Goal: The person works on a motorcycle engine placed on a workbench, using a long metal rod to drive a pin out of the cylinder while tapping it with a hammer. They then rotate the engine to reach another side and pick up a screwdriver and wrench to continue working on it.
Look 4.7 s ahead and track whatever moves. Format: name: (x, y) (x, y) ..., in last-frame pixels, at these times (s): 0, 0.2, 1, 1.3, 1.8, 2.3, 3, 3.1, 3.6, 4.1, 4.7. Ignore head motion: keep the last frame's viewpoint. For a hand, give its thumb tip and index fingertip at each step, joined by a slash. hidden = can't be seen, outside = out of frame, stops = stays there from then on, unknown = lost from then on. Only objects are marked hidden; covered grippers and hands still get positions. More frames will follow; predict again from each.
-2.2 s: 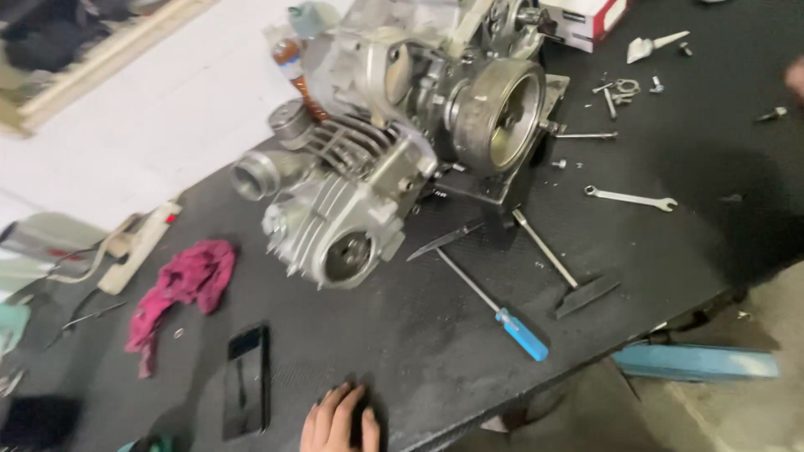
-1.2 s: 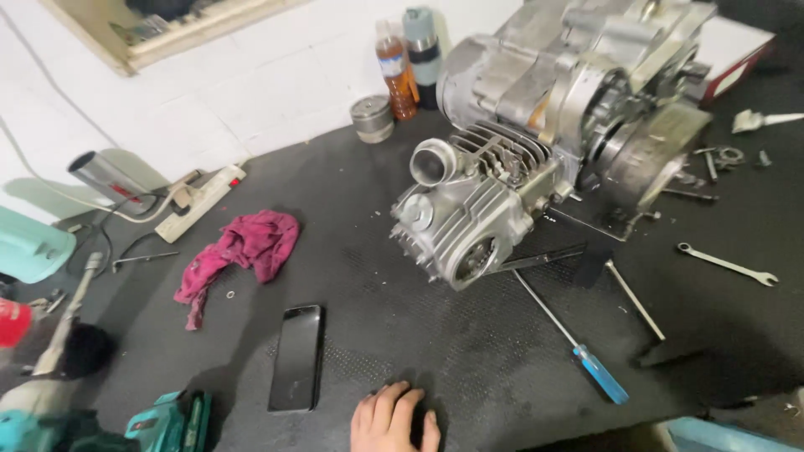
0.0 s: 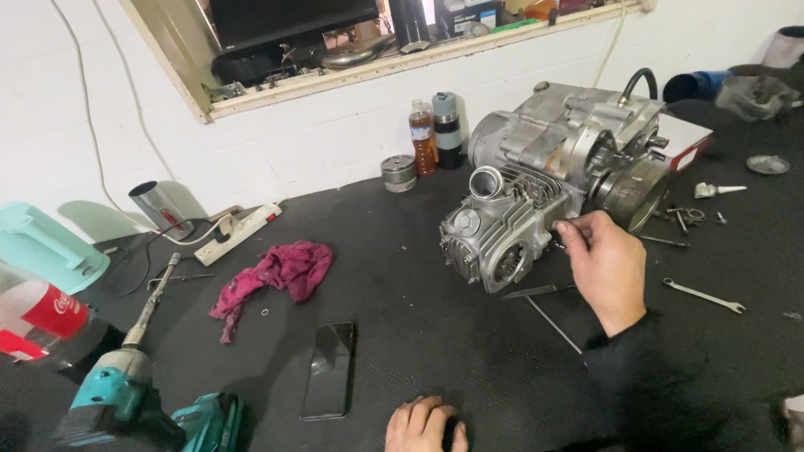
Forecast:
small silver bolt: (555, 226) (558, 226) (563, 223) (563, 223) (563, 227) (557, 224) (572, 219) stops
left hand: (459, 425)/(449, 410) (457, 423)/(446, 410) (459, 426)/(449, 409) (463, 428)/(453, 411) (464, 429)/(453, 412) (462, 427)/(451, 410) (458, 418)/(448, 410) (457, 416)/(449, 410) (461, 415)/(455, 410) (467, 415)/(462, 405) (447, 409)/(442, 406)
right hand: (560, 224)/(575, 226) (565, 228)/(574, 226) (560, 232)/(571, 231) (563, 226)/(570, 235) (563, 234)/(581, 236) (556, 234)/(576, 236) (584, 304)/(578, 329) (608, 341)/(604, 358) (688, 353)/(697, 346) (676, 378)/(653, 349) (648, 315)/(644, 301)

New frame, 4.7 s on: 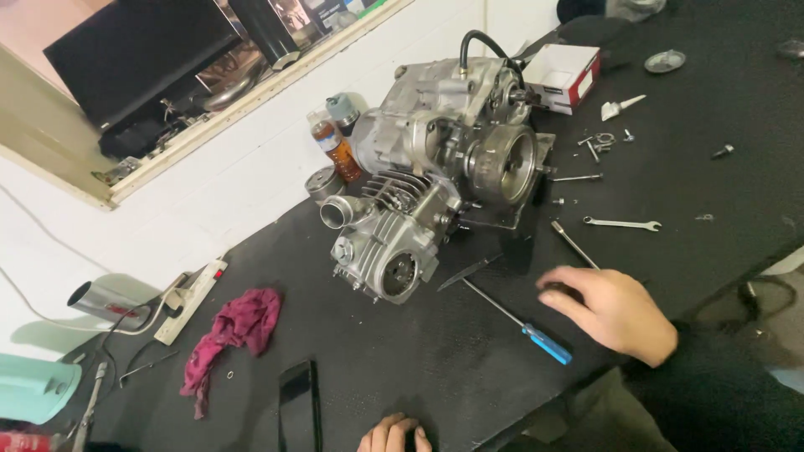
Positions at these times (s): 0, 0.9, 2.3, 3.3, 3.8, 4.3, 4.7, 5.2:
left hand: (414, 426)/(408, 424) (423, 441)/(416, 433) (423, 441)/(417, 436) (405, 451)/(399, 451) (416, 443)/(412, 442) outside outside outside
right hand: (541, 297)/(542, 280) (439, 226)/(454, 223) (441, 236)/(453, 226) unknown

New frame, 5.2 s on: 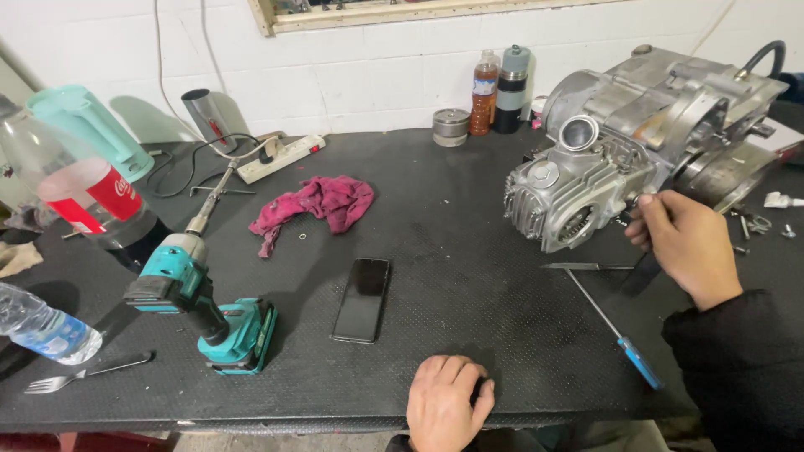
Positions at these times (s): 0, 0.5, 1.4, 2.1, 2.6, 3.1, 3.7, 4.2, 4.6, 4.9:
small silver bolt: (638, 200) (632, 197) (635, 198) (636, 199) (635, 198) (629, 200) (634, 196) (627, 195) (668, 207) (679, 300)
left hand: (491, 384)/(480, 376) (489, 383)/(478, 376) (488, 385)/(476, 379) (486, 386)/(476, 379) (485, 387)/(476, 377) (486, 384)/(476, 375) (488, 382)/(478, 376) (488, 379)/(478, 373) (489, 379)/(481, 373) (488, 364)/(484, 358)
right hand: (645, 199)/(638, 222) (634, 211)/(656, 217) (635, 204)/(657, 209) (634, 208)/(655, 210) (641, 197)/(647, 214) (630, 208)/(644, 200) (638, 192)/(639, 209) (638, 190)/(622, 216) (671, 218)/(689, 214) (679, 306)/(686, 295)

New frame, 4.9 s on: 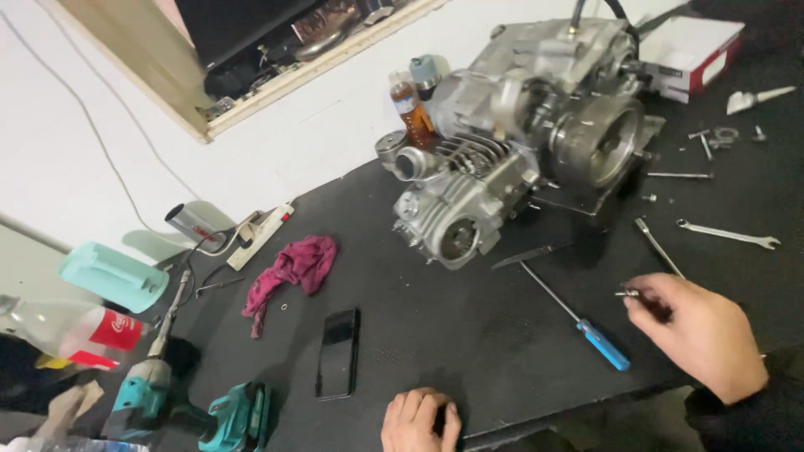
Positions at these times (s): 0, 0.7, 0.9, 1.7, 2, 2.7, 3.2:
small silver bolt: (627, 294) (650, 341) (639, 366) (633, 358) (635, 355) (641, 346) hidden
left hand: (450, 405)/(444, 400) (453, 385)/(451, 382) (447, 385)/(445, 382) (451, 395)/(448, 393) stops
right hand: (626, 302)/(634, 286) (650, 359)/(648, 332) (642, 388)/(638, 358) (635, 392)/(623, 369) (639, 380)/(632, 358) (654, 396)/(637, 359) (644, 391)/(627, 360)

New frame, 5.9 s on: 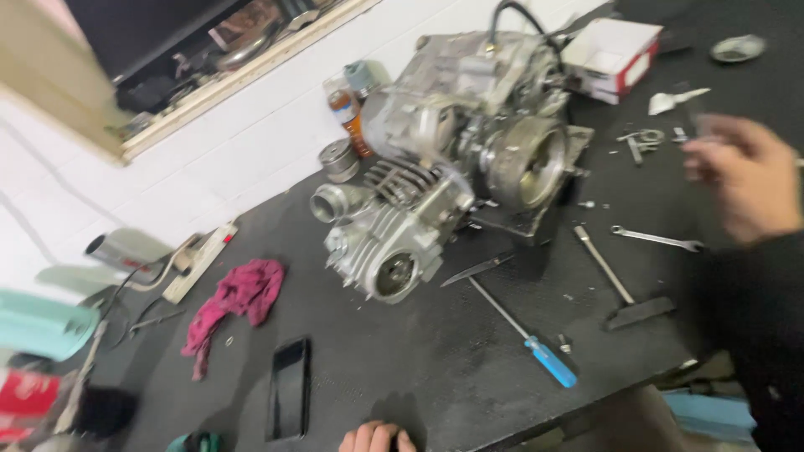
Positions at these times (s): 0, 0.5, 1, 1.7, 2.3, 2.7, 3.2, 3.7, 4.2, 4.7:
thin dark metal rod: (699, 129) (486, 219) (450, 213) (446, 213) (444, 213) (438, 213) (442, 215) (442, 207) (453, 230) (457, 231)
left hand: (400, 433)/(390, 435) (396, 419)/(389, 417) (396, 419)/(390, 415) (396, 417)/(389, 413) (395, 418)/(389, 413) (395, 417)/(388, 413) (397, 415)/(390, 412) (397, 414)/(390, 410) (403, 415)/(396, 409) (399, 423)/(393, 418)
right hand: (709, 149)/(706, 126) (506, 228)/(509, 218) (477, 222)/(478, 211) (468, 224)/(464, 209) (465, 222)/(461, 208) (460, 227)/(454, 212) (468, 227)/(456, 208) (469, 226)/(458, 209) (477, 236)/(463, 214) (484, 243)/(472, 218)

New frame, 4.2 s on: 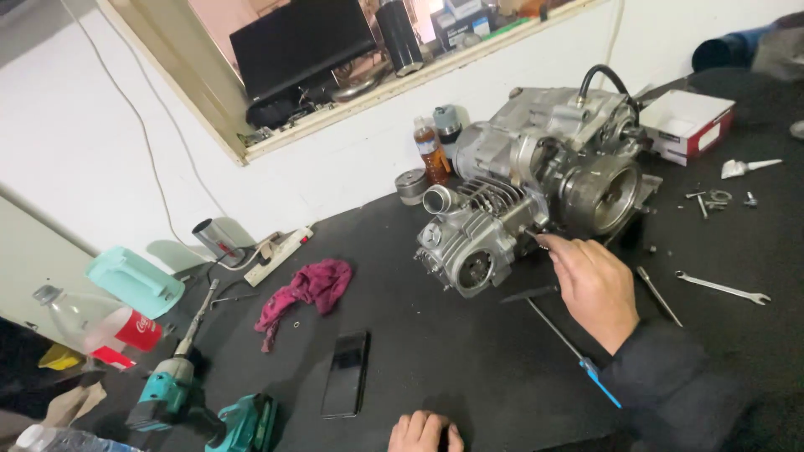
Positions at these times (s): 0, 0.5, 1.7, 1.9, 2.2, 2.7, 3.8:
small silver bolt: hidden hidden (610, 364) (592, 311) (534, 241) (516, 234) (506, 237)
thin dark metal rod: (539, 237) (543, 238) (722, 304) (722, 304) (722, 304) (722, 304) hidden
left hand: (449, 425)/(443, 418) (446, 430)/(442, 424) (448, 429)/(443, 427) (448, 430)/(443, 428) (453, 432)/(447, 428) (454, 436)/(447, 430) (451, 439)/(443, 436)
right hand: (552, 252)/(543, 232) (559, 256)/(550, 236) (620, 383)/(606, 362) (599, 332)/(594, 313) (547, 251)/(551, 236) (531, 237)/(540, 227) (524, 240)/(539, 235)

